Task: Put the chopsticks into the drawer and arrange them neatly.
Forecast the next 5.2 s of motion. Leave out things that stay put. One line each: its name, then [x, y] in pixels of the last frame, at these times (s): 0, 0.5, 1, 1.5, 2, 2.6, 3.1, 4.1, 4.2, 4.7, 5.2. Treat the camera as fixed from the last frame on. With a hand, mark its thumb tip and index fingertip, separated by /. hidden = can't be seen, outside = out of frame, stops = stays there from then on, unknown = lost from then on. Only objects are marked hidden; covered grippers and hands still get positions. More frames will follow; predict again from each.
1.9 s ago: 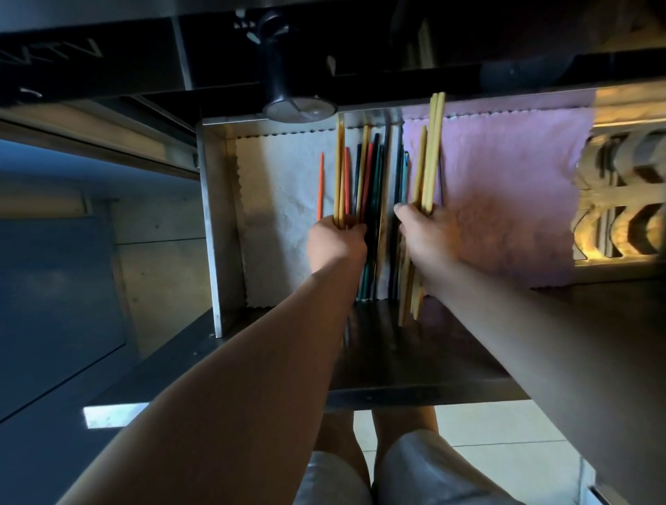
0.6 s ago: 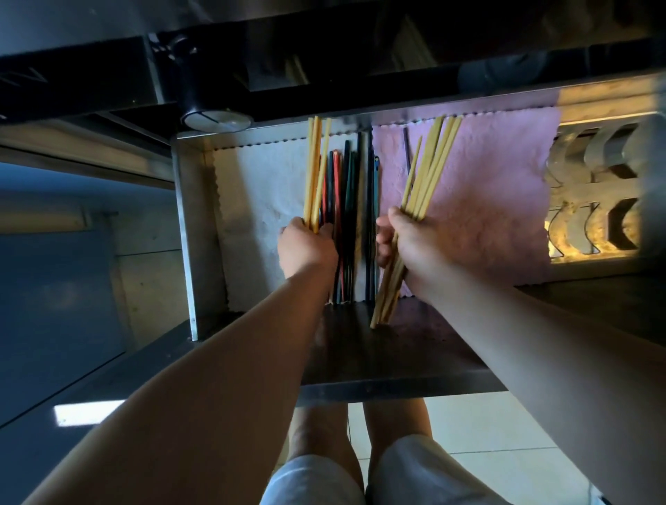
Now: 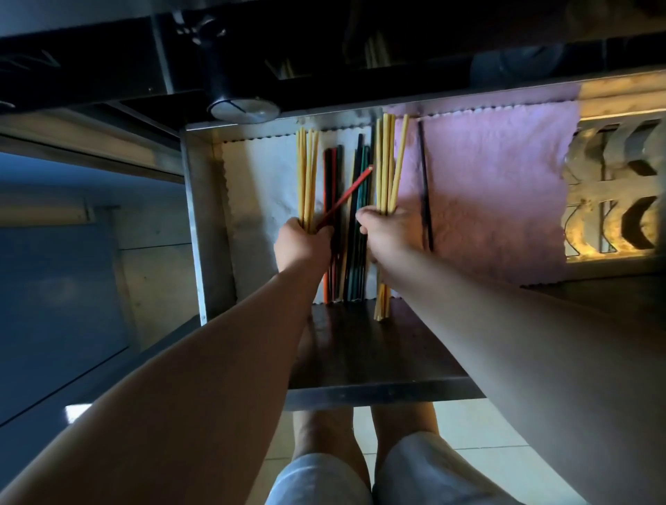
small bunch of wooden chopsticks: [307, 224] [293, 229] [294, 228] [322, 225] [349, 218] [369, 211] [266, 241] [237, 230] [243, 225] stops
large bunch of wooden chopsticks: [385, 217] [361, 220] [352, 218] [392, 217] [428, 219] [441, 225] [345, 245] [285, 237] [286, 233] [284, 222] [276, 222]
orange-red chopstick: hidden hidden hidden hidden [347, 219] [393, 206] stops
dark gray-green chopstick: hidden hidden hidden hidden [350, 203] [409, 163] stops
left hand: [326, 224]/[314, 232] [309, 232]/[307, 237] [293, 233]/[301, 237] [325, 221]/[334, 228] [356, 216]/[361, 221] [376, 212]/[386, 223] [270, 219]/[284, 235] [255, 249]/[233, 232] [256, 247]/[232, 227] [260, 265]/[261, 210] [260, 264]/[257, 206]
right hand: [358, 208]/[365, 218] [346, 213]/[362, 216] [341, 216]/[362, 218] [376, 210]/[373, 225] [409, 199]/[401, 214] [420, 206]/[408, 216] [317, 235]/[311, 246] [258, 230]/[276, 221] [265, 220]/[275, 222] [292, 220]/[298, 207] [291, 225]/[289, 224]

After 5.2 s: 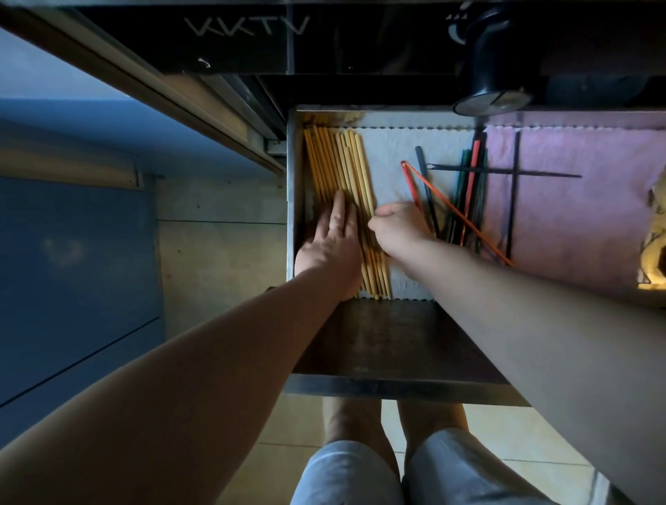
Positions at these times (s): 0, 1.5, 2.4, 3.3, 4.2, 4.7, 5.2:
small bunch of wooden chopsticks: [331, 211] [323, 210] stops
large bunch of wooden chopsticks: [362, 213] [354, 211] [351, 210] [352, 210] [347, 209] [342, 211] [350, 212]
left hand: [341, 253]/[346, 195] [352, 260]/[357, 203] [350, 271]/[367, 215] [345, 271]/[360, 214] [337, 288]/[346, 221] [334, 285]/[345, 221] [354, 268]/[372, 209]
right hand: [378, 219]/[372, 217] [384, 220]/[371, 223] [384, 211]/[377, 206] [383, 212]/[374, 218] [361, 207]/[368, 208] [346, 214]/[360, 215] [386, 204]/[385, 212]

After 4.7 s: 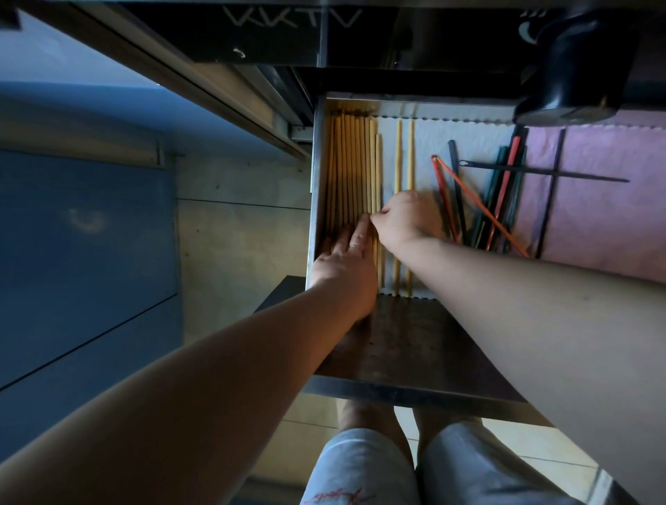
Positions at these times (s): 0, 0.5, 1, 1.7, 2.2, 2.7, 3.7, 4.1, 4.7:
orange-red chopstick: [486, 211] [486, 211] [486, 211] [486, 211] [486, 211] [486, 211] [487, 213] [488, 214] [519, 211]
left hand: [353, 281]/[368, 216] [374, 265]/[398, 205] [367, 259]/[400, 211] [357, 262]/[382, 204] [351, 274]/[393, 217] [361, 276]/[377, 217] [410, 271]/[416, 227] [484, 241]/[458, 229] [456, 251]/[461, 230]
right hand: [369, 208]/[383, 210] [413, 201]/[412, 210] [415, 211]/[411, 215] [409, 215]/[400, 217] [401, 214]/[396, 217] [399, 227]/[390, 227] [480, 237]/[464, 227] [545, 248]/[538, 219] [537, 250]/[533, 254]

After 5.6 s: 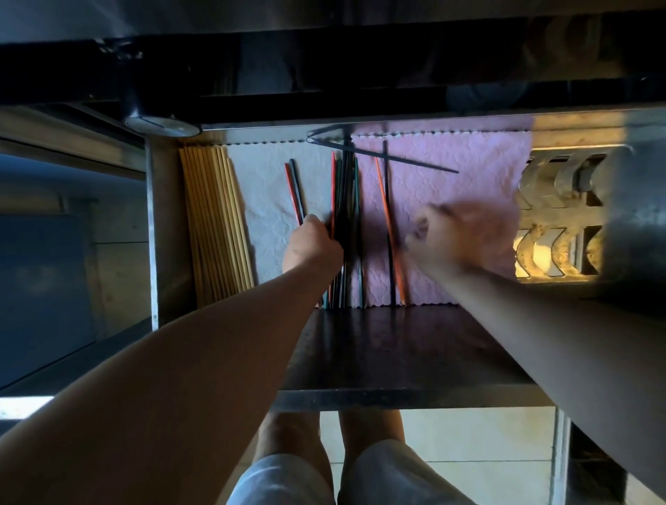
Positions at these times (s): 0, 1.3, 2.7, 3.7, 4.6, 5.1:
pair of black chopsticks: [344, 217] [349, 216] [341, 216] [339, 223] [283, 231] [303, 228]
long black chopstick: [389, 221] [389, 221] [383, 227] [372, 232] [344, 226] [356, 225]
left hand: [324, 241]/[322, 235] [345, 236]/[340, 237] [335, 227]/[332, 214] [338, 227]/[334, 229] [282, 230]/[293, 234] [303, 227]/[312, 232]
right hand: [410, 230]/[412, 233] [399, 224]/[390, 222] [380, 209]/[376, 233] [366, 211]/[365, 235] [335, 216]/[345, 218] [357, 215]/[355, 225]

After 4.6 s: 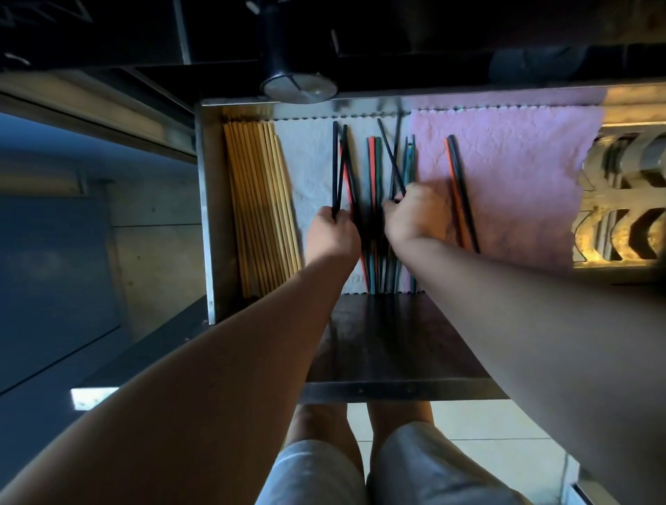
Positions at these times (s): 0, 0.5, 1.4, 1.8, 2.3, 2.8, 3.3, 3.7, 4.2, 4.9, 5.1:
pair of black chopsticks: [336, 213] [358, 210] [302, 220] [314, 211] [312, 209] [311, 209] [310, 208] [306, 209] [301, 209] [292, 207] [294, 207]
long black chopstick: [395, 208] [416, 208] [354, 213] [330, 207] [321, 208] [319, 208] [317, 208] [313, 208] [309, 209] [301, 207] [302, 207]
red chopstick: [354, 213] [354, 213] [354, 213] [354, 213] [354, 213] [354, 213] [354, 213] [354, 213] [354, 213] [392, 189] [406, 192]
left hand: [338, 212]/[346, 217] [360, 209]/[367, 214] [305, 226]/[315, 217] [309, 234]/[300, 223] [298, 260]/[320, 201] [289, 254]/[300, 199] [291, 253]/[304, 197] [288, 251]/[305, 199] [283, 254]/[301, 199] [316, 252]/[329, 200] [360, 244]/[361, 215]
right hand: [390, 197]/[398, 200] [420, 197]/[417, 208] [338, 208]/[335, 216] [328, 216]/[326, 214] [333, 214]/[325, 219] [325, 210]/[316, 204] [322, 207]/[317, 202] [322, 202]/[313, 194] [317, 195]/[308, 187] [389, 204]/[378, 199] [415, 207]/[405, 193]

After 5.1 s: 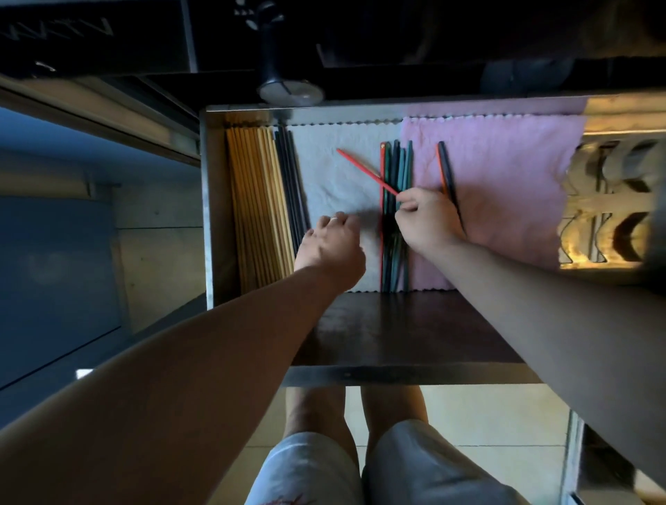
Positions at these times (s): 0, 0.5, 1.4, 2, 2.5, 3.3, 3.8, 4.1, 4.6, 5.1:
red chopstick: [396, 194] [409, 169] [445, 215] [439, 215] stops
dark gray-green chopstick: [458, 211] [458, 211] [458, 211] [458, 211] [458, 211] [458, 211] [458, 211] [458, 211] [461, 211] [474, 210]
bunch of dark green chopsticks: [390, 216] [390, 216] [390, 216] [386, 213] [345, 216] [341, 209] [394, 213] [401, 213] [400, 206] [374, 211]
pair of teal chopsticks: [403, 216] [403, 216] [403, 216] [406, 215] [400, 216] [401, 201] [470, 212] [480, 217] [483, 209] [495, 205]
left hand: [354, 243]/[356, 216] [390, 228]/[386, 217] [388, 216]/[382, 208] [387, 219]/[383, 226] [345, 217]/[349, 221] [347, 203]/[349, 209] [412, 216]/[402, 215] [415, 223]/[408, 226] [405, 201]/[399, 208] [380, 196]/[372, 213]
right hand: [406, 208]/[398, 196] [433, 192]/[427, 160] [449, 212]/[443, 209] [422, 214]/[408, 209] [404, 202]/[408, 191] [407, 176]/[408, 180] [457, 188]/[450, 198] [465, 205]/[466, 208] [475, 196]/[486, 186] [482, 187]/[490, 188]

